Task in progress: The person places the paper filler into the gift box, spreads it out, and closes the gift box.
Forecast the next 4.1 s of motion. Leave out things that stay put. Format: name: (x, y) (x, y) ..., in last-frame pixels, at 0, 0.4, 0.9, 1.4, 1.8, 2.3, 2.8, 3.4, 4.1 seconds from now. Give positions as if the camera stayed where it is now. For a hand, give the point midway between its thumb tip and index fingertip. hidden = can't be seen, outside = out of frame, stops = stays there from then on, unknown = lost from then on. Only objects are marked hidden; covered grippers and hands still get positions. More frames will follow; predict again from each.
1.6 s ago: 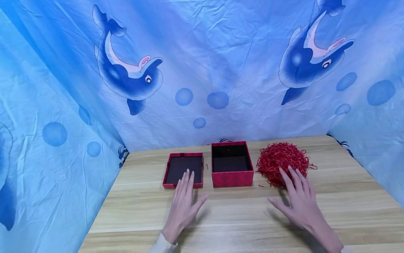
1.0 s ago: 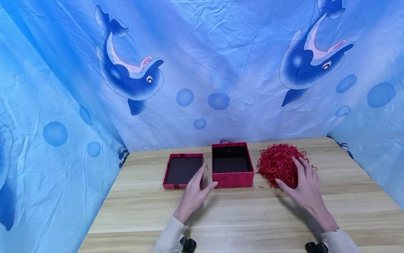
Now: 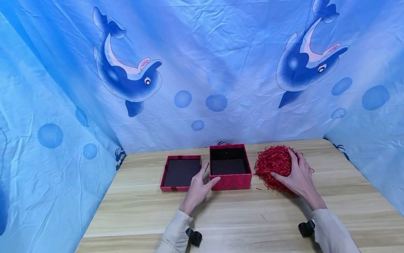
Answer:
red shredded paper filler: (276, 167) (275, 167) (274, 166) (275, 162) (277, 160) (274, 154) (266, 150) (250, 150) (237, 153)
right hand: (280, 161) (277, 163) (281, 166) (284, 163) (286, 161) (281, 156) (274, 151) (258, 151) (243, 153)

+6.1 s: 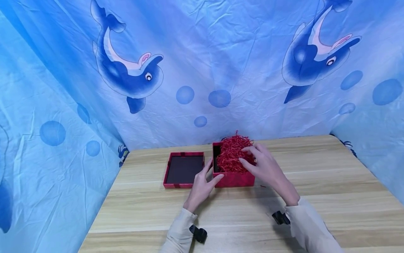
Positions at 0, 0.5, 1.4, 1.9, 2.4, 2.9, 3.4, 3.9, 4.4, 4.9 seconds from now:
red shredded paper filler: (235, 154) (234, 153) (232, 153) (233, 154) (234, 153) (229, 156) stops
right hand: (238, 157) (228, 164) (227, 163) (220, 177) (222, 170) (227, 150) (221, 155) (220, 158) (220, 157) (224, 156)

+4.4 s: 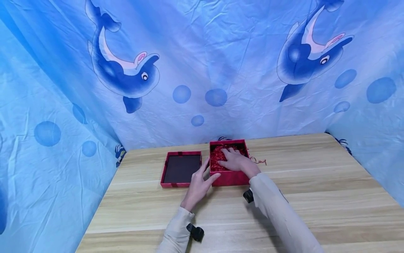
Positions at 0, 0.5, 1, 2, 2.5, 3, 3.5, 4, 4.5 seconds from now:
loose red paper strand: (259, 161) (259, 161) (259, 161) (259, 161) (255, 159) (255, 159) (255, 161) (255, 154) (250, 142)
right hand: (217, 156) (221, 154) (219, 154) (255, 158) (254, 163) (254, 165) (255, 165) (255, 157) (243, 139)

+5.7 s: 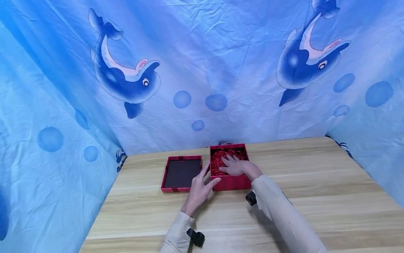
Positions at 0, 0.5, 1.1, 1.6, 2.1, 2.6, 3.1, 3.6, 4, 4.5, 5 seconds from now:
left hand: (211, 170) (211, 170) (211, 170) (211, 170) (211, 170) (211, 170) (210, 168) (204, 169) (185, 171) (167, 174) (163, 180)
right hand: (217, 165) (215, 159) (216, 160) (213, 167) (214, 162) (220, 163) (224, 171) (222, 180) (216, 185) (203, 189) (195, 184)

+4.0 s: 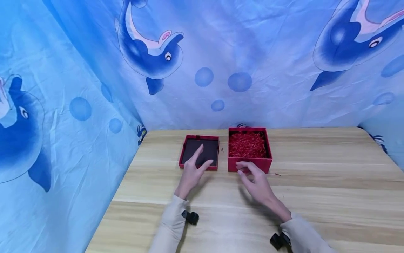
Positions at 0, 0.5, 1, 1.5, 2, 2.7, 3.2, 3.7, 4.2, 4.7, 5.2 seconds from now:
red gift box lid with ribbon bow: (199, 153) (199, 153) (199, 153) (200, 152) (199, 153) (198, 149) (199, 147) (201, 143) (211, 140) (221, 139) (232, 138)
left hand: (204, 153) (185, 154) (180, 159) (182, 160) (181, 160) (179, 158) (178, 156) (180, 154) (189, 150) (200, 149) (211, 147)
right hand: (235, 169) (221, 172) (213, 166) (210, 160) (210, 160) (209, 157) (210, 155) (213, 152) (223, 150) (235, 148) (247, 148)

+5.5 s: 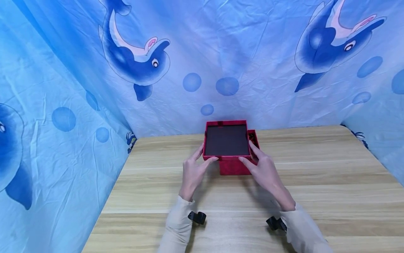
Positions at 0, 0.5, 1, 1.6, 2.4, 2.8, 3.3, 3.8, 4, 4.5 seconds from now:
red gift box lid with ribbon bow: (227, 141) (234, 140) (238, 140) (239, 138) (243, 128) (243, 128) (243, 135) (241, 138) (241, 140) (241, 142)
left hand: (207, 151) (215, 150) (219, 149) (218, 146) (219, 137) (216, 136) (217, 138) (219, 145) (218, 147) (218, 150)
right hand: (242, 150) (250, 150) (253, 149) (259, 143) (263, 133) (267, 132) (261, 136) (258, 145) (257, 148) (256, 151)

